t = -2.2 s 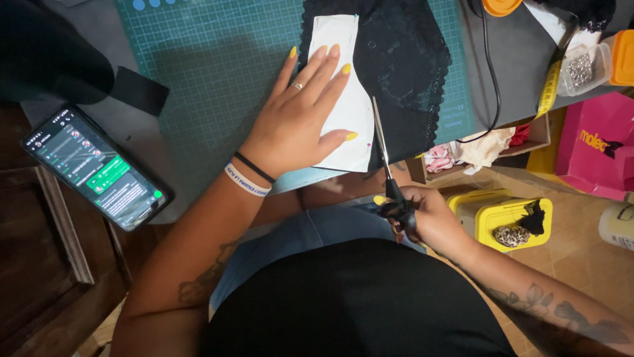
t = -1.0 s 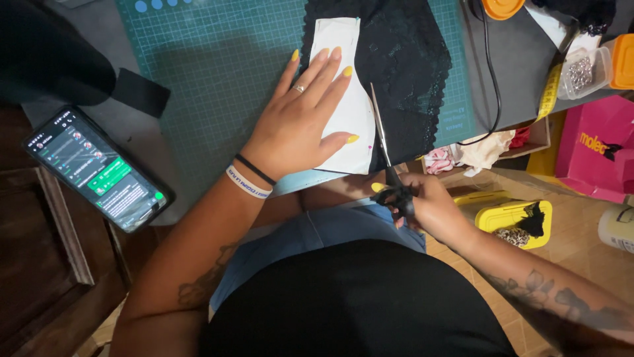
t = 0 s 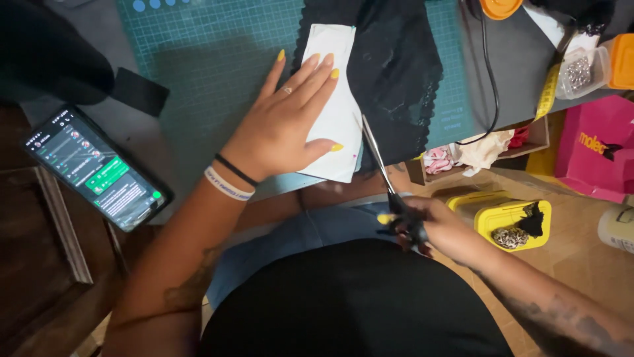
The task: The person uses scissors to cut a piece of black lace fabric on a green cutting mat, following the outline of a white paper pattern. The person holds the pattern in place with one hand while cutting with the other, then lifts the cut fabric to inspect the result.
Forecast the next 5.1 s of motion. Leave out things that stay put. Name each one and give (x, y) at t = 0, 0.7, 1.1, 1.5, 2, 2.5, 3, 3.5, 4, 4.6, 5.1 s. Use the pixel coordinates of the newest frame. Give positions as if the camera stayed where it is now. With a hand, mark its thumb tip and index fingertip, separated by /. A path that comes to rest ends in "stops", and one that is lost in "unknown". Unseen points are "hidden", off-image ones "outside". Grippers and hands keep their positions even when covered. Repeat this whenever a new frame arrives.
black-handled scissors: (389, 185) (388, 199) (391, 198) (392, 196) (390, 197) (384, 196) (381, 193) (373, 190) stops
left hand: (333, 144)/(337, 76) (333, 128)/(342, 49) (332, 130)/(346, 51) (336, 132)/(347, 62) (334, 132)/(346, 62) stops
right hand: (398, 228)/(386, 224) (401, 240)/(391, 248) (400, 249)/(397, 246) (402, 248)/(398, 248) (401, 239)/(394, 242) (393, 236)/(383, 236) (387, 236)/(378, 236) (369, 230)/(369, 229) (367, 231)/(364, 229) (366, 233)/(365, 234) (362, 227)/(362, 233)

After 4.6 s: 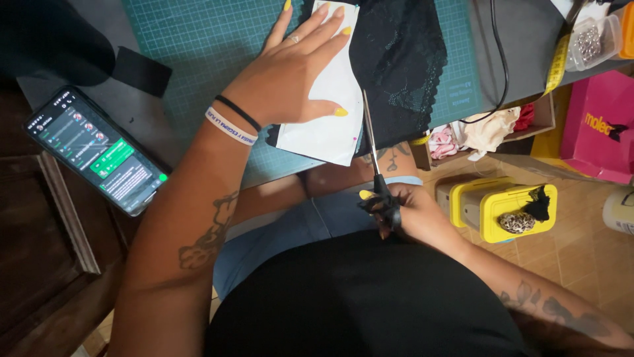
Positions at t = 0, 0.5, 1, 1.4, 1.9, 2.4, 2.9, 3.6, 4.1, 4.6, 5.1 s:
black-handled scissors: (376, 170) (376, 168) (379, 167) (379, 165) (380, 163) (380, 154) (382, 154) (386, 146) (389, 142) (388, 139) (388, 136)
left hand: (338, 110)/(347, 37) (339, 110)/(347, 36) (339, 111)/(347, 37) (338, 110)/(346, 36) (337, 111)/(346, 37) (338, 110)/(345, 30) (338, 112)/(342, 16) stops
right hand: (375, 213)/(374, 214) (371, 207)/(371, 213) (376, 208)/(374, 208) (374, 204)/(373, 204) (378, 204)/(377, 198) (385, 196)/(382, 194) (389, 195)/(383, 193) (397, 183)/(390, 187) (394, 181)/(381, 172) (398, 178)/(379, 167) (391, 170)/(383, 168)

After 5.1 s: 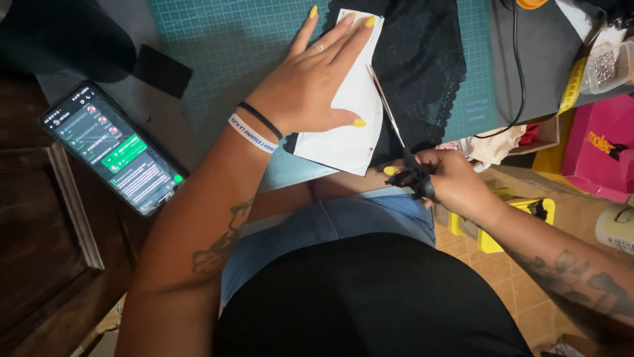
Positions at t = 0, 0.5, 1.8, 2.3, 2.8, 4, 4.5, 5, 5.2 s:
black-handled scissors: (404, 147) (403, 143) (423, 184) (528, 152) (466, 124) (464, 134) (540, 109) (590, 58) (549, 3)
white paper pattern: (348, 92) (348, 92) (348, 92) (348, 92) (348, 92) (322, 96) (340, 102) (346, 104) (346, 104)
black lace fabric: (420, 65) (420, 65) (420, 65) (420, 65) (407, 31) (398, 46) (417, 53) (415, 59) (415, 59)
left hand: (356, 119)/(371, 28) (357, 118)/(369, 28) (343, 125)/(355, 30) (330, 180)/(342, 155) (304, 222)/(312, 209) (284, 168)/(280, 155) (306, 163)/(307, 145) (311, 118)/(290, 81) (328, 48)/(308, 1)
right hand: (405, 181)/(397, 179) (410, 184)/(397, 175) (439, 221)/(427, 218) (491, 194)/(483, 176) (429, 135)/(452, 128) (406, 170)/(420, 160) (481, 128)/(482, 120) (525, 69)/(552, 66) (495, 8)/(540, 5)

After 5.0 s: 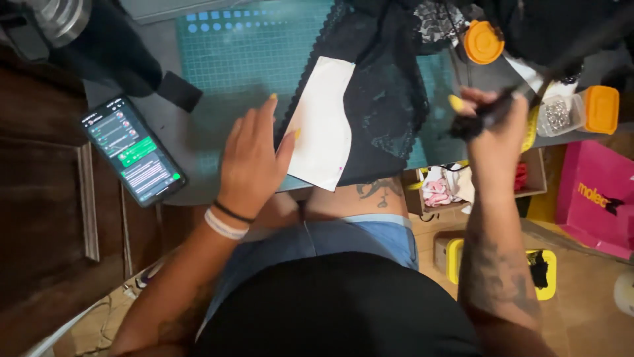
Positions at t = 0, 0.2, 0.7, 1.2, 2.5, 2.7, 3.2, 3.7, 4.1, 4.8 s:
black-handled scissors: (515, 94) (483, 55) outside hidden (512, 87) (449, 151) (400, 149) (408, 121) (435, 113) (426, 40)
white paper pattern: (322, 122) (322, 122) (322, 122) (322, 122) (410, 110) (407, 111) (385, 118) (369, 134) (376, 147) (430, 129)
black lace fabric: (381, 91) (381, 91) (384, 84) (386, 74) (433, 46) (434, 51) (370, 24) (362, 32) (337, 45) (323, 94)
left hand: (290, 129)/(274, 98) (310, 79)/(295, 44) (359, 10)/outside outside (380, 21)/(379, 25) outside outside (291, 22)/(305, 3) (283, 81)/(287, 67) (271, 41)/(272, 37)
right hand: (468, 102)/(488, 100) (443, 57)/(476, 56) outside outside (475, 103)/(497, 106) (428, 169)/(462, 160) (392, 168)/(413, 149) (430, 155)/(431, 132) (444, 130)/(443, 122) (439, 57)/(448, 46)

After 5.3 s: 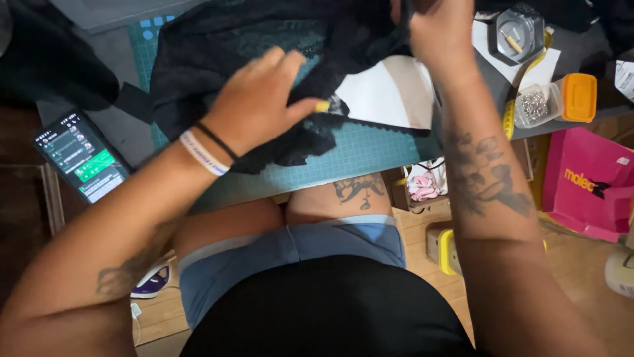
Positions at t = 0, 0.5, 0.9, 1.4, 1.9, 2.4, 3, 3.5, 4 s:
black-handled scissors: (406, 15) (362, 116) (391, 136) (365, 134) (387, 112) (369, 139) (387, 144) (411, 193) (377, 217)
white paper pattern: (386, 96) (382, 91) (382, 100) (378, 122) stops
black lace fabric: (277, 55) (277, 64) (286, 73) (267, 79) (258, 92) (260, 93) (266, 99) (253, 108) (253, 108)
left hand: (321, 105)/(297, 73) (236, 73)/(231, 88) (212, 51)/(201, 51) (213, 145)/(225, 90) (316, 190)/(322, 182) (263, 144)/(268, 145) (166, 117)/(151, 79) (316, 202)/(320, 163) (321, 164)/(328, 128)
right hand: (394, 9)/(400, 9) (358, 135)/(376, 117) (397, 142)/(410, 131) (366, 158)/(383, 141) (373, 137)/(400, 124) (361, 161)/(388, 143) (388, 161)/(406, 148) (404, 240)/(385, 223) (373, 255)/(360, 251)

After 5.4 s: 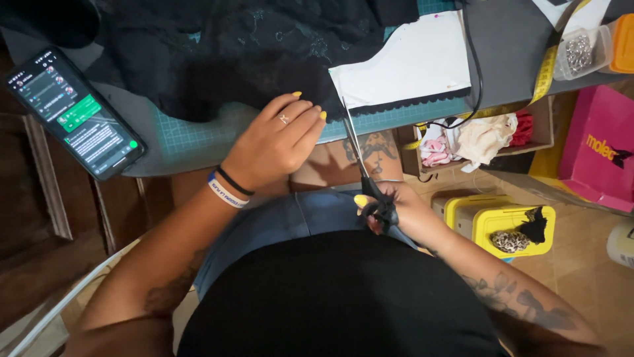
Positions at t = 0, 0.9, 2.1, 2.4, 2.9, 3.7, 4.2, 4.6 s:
left hand: (317, 125)/(324, 118) (316, 122)/(317, 117) (316, 124)/(320, 117) (318, 125)/(320, 116) (314, 110)/(309, 94) (316, 106)/(303, 80) stops

